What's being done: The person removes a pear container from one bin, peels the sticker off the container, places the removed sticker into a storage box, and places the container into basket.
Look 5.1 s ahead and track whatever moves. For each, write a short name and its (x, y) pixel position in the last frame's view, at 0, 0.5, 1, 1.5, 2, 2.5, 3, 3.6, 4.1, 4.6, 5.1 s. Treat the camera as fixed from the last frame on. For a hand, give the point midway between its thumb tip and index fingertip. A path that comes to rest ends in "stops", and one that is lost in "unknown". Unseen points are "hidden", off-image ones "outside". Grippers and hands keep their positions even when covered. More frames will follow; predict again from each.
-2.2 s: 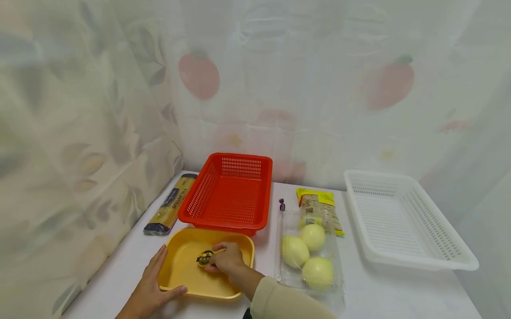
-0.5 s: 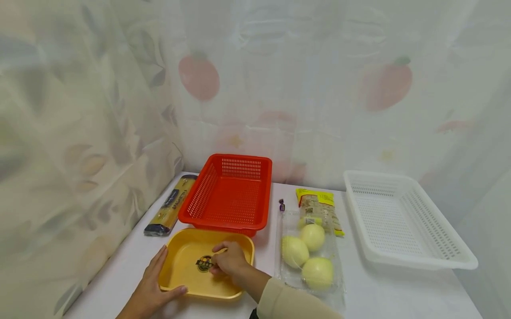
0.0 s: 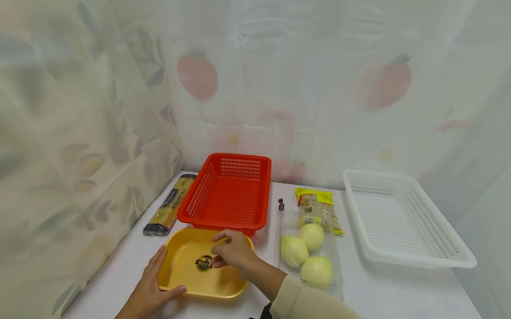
right hand: (204, 247) (207, 242) (221, 231) (240, 225) (269, 219) (292, 219) (311, 217) (330, 221) (336, 228) (335, 235) (333, 240)

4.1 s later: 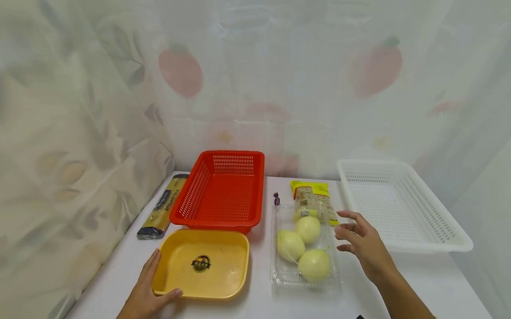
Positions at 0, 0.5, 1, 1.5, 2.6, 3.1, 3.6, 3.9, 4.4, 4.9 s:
left hand: (163, 269) (163, 269) (163, 270) (163, 269) (162, 269) (161, 269) (160, 262) (165, 257) (180, 246) (192, 240)
right hand: (331, 222) (331, 229) (329, 233) (325, 236) (316, 240) stops

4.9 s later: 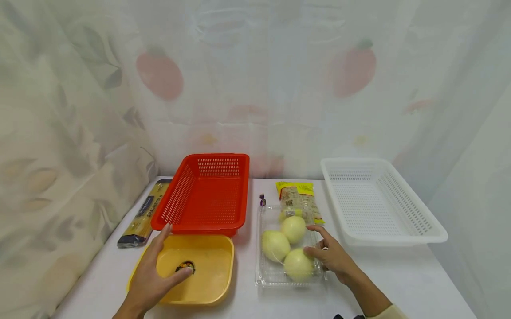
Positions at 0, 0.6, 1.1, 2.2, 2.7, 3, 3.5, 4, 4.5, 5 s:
left hand: (174, 245) (195, 238) (219, 236) (254, 242) (258, 240) (261, 237) (267, 241) stops

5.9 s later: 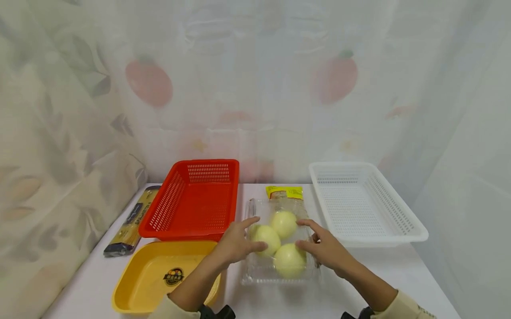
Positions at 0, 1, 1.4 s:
left hand: (258, 233) (238, 202) (222, 192)
right hand: (291, 234) (272, 205) (256, 193)

